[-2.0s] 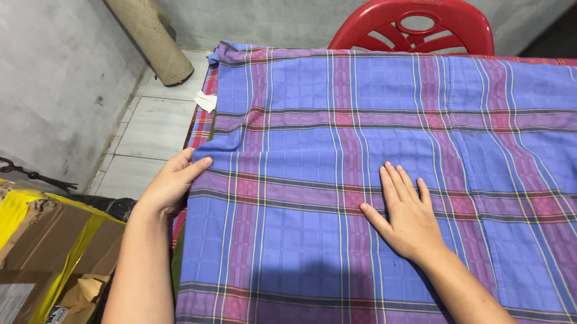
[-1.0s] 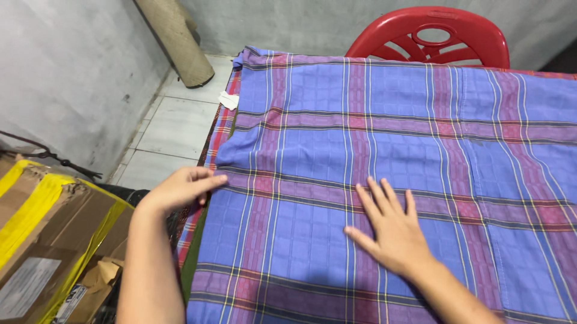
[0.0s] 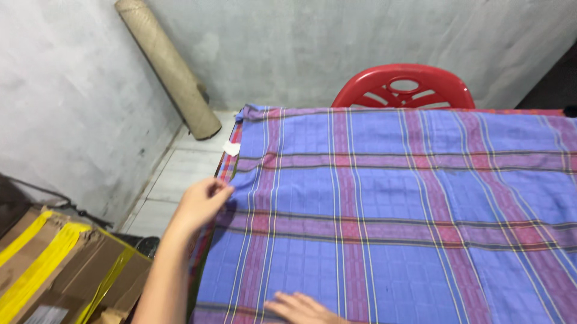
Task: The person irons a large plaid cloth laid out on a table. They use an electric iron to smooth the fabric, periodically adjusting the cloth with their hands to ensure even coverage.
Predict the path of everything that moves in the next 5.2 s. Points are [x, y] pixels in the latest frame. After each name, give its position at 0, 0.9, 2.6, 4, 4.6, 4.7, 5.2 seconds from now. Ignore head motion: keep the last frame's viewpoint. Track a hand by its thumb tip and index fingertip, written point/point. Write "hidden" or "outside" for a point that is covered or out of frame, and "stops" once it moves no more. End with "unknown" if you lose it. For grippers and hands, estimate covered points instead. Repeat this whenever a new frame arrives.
electric iron with dark handle: hidden outside hidden [497, 307] [472, 241] [477, 262] [480, 310]
left hand: [230, 191]/[227, 194] [249, 131]/[237, 118] [260, 191]/[249, 172] [260, 197]/[251, 178] [255, 198]/[248, 179] stops
right hand: outside/[272, 306] [455, 279]/[467, 250] unknown

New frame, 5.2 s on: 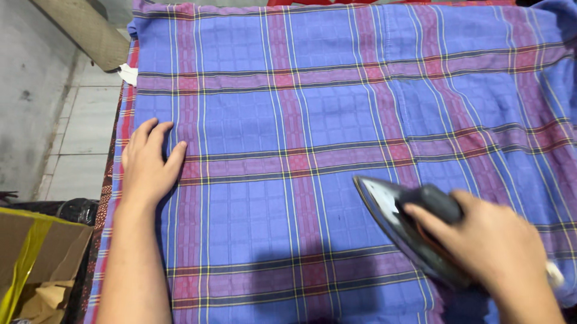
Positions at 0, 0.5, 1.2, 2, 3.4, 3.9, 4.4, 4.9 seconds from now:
electric iron with dark handle: [419, 229] [386, 177] [374, 195] [369, 241] [352, 154] [409, 230] [405, 137] [418, 245]
left hand: [183, 145]/[168, 123] [150, 139]/[132, 128] [140, 143]/[135, 146] [140, 143]/[133, 146] [142, 146]/[132, 147] [149, 148]/[137, 149] [149, 149]/[137, 148] [154, 149]/[137, 143]
right hand: [412, 211]/[452, 214] [373, 158]/[410, 157] [357, 183]/[394, 168] [360, 245]/[391, 227] [334, 134]/[375, 129] [397, 216]/[437, 212] [396, 112]/[434, 113] [421, 267]/[431, 233]

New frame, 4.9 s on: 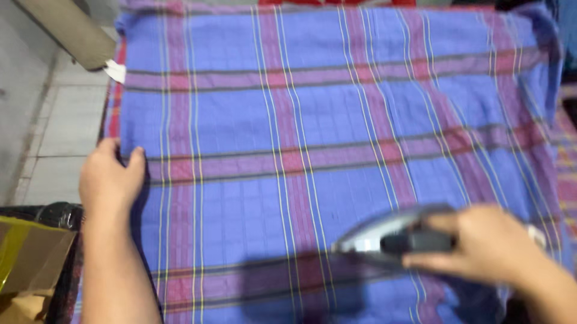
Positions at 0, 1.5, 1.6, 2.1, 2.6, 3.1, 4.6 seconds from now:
blue and purple plaid cloth: [338, 157] [294, 171] [294, 170] [279, 169] [283, 166] [276, 165] [319, 157]
electric iron with dark handle: [406, 240] [245, 261] [230, 260] [297, 246] [194, 258] [238, 251] [225, 200]
left hand: [138, 147]/[121, 142] [135, 137]/[122, 126] [134, 137]/[122, 125] [139, 160]/[123, 136] [134, 148]/[122, 139] [137, 154]/[126, 142] [127, 154]/[120, 143]
right hand: [410, 261]/[418, 228] [233, 272]/[265, 235] [215, 269]/[249, 234] [290, 256]/[318, 229] [172, 270]/[209, 233] [222, 258]/[256, 224] [196, 197]/[236, 178]

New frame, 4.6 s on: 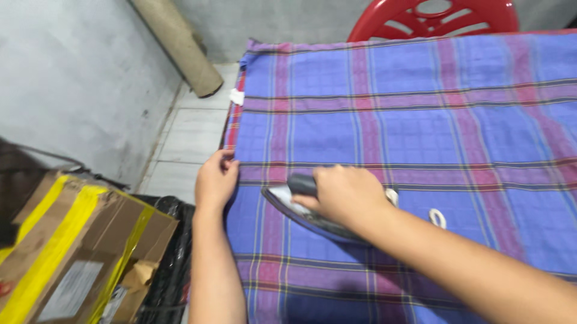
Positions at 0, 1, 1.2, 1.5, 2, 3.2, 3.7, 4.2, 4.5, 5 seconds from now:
blue and purple plaid cloth: [410, 176] [430, 172] stops
electric iron with dark handle: [316, 207] [376, 174] [410, 212] [448, 207] [416, 140] [465, 170] [481, 206] [477, 178] [481, 239] [452, 180]
left hand: [236, 162]/[231, 153] [284, 159]/[272, 140] [286, 161]/[273, 139] [290, 165]/[274, 140] [281, 162]/[267, 140] [283, 160]/[272, 138] stops
right hand: [293, 202]/[326, 189] [356, 161]/[389, 157] [392, 200]/[424, 191] [430, 194]/[465, 183] [397, 119]/[428, 120] [453, 144]/[486, 150] [470, 181]/[506, 186] [465, 153]/[503, 160] [467, 225]/[504, 229] [440, 158]/[478, 160]

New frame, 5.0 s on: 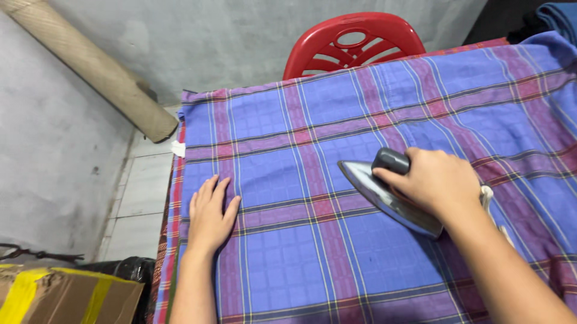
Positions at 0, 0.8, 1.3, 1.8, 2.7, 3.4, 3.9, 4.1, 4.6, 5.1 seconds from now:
blue and purple plaid cloth: [370, 189] [370, 189] [370, 189] [370, 189] [361, 184] [383, 190] [371, 182] [366, 186] [337, 178] [320, 182]
electric iron with dark handle: [392, 193] [366, 229] [350, 200] [339, 219] [328, 240] [304, 213] [311, 221] [302, 205] [300, 231] [261, 199]
left hand: [238, 199]/[226, 179] [242, 202]/[229, 181] [237, 202]/[225, 181] [237, 200]/[223, 180] [205, 200]/[185, 188] [198, 202]/[184, 192] [213, 205]/[198, 190] [210, 202]/[194, 188] [198, 202]/[186, 189] [196, 204]/[187, 190]
right hand: [377, 176]/[411, 171] [352, 220]/[383, 207] [332, 185]/[365, 179] [323, 204]/[356, 193] [311, 240]/[340, 219] [285, 209]/[315, 198] [293, 215]/[325, 203] [282, 192]/[313, 182] [286, 235]/[308, 213] [239, 189]/[269, 172]

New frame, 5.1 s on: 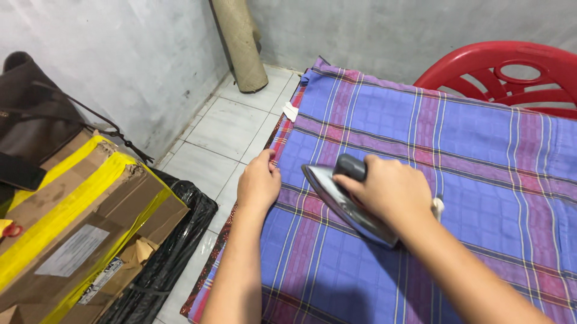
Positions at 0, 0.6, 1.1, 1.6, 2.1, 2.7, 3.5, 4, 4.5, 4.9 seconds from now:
blue and purple plaid cloth: [433, 216] [446, 210] [475, 228] [467, 226] stops
electric iron with dark handle: [352, 200] [334, 229] [325, 197] [387, 242] [383, 185] [343, 194] [393, 272] [317, 222] [350, 270] [313, 266]
left hand: [276, 170]/[273, 153] [279, 161]/[273, 145] [286, 165]/[283, 152] [310, 175]/[309, 160] [308, 177]/[306, 161] [309, 165]/[304, 148] [299, 153]/[299, 146] [225, 142]/[238, 140] [235, 139]/[242, 137] [239, 140]/[246, 138]
right hand: [336, 180]/[369, 177] [317, 225]/[348, 216] [304, 181]/[336, 180] [374, 227]/[411, 222] [368, 164]/[402, 169] [325, 183]/[355, 180] [375, 264]/[409, 257] [300, 215]/[335, 207] [333, 264]/[371, 261] [295, 266]/[330, 258]

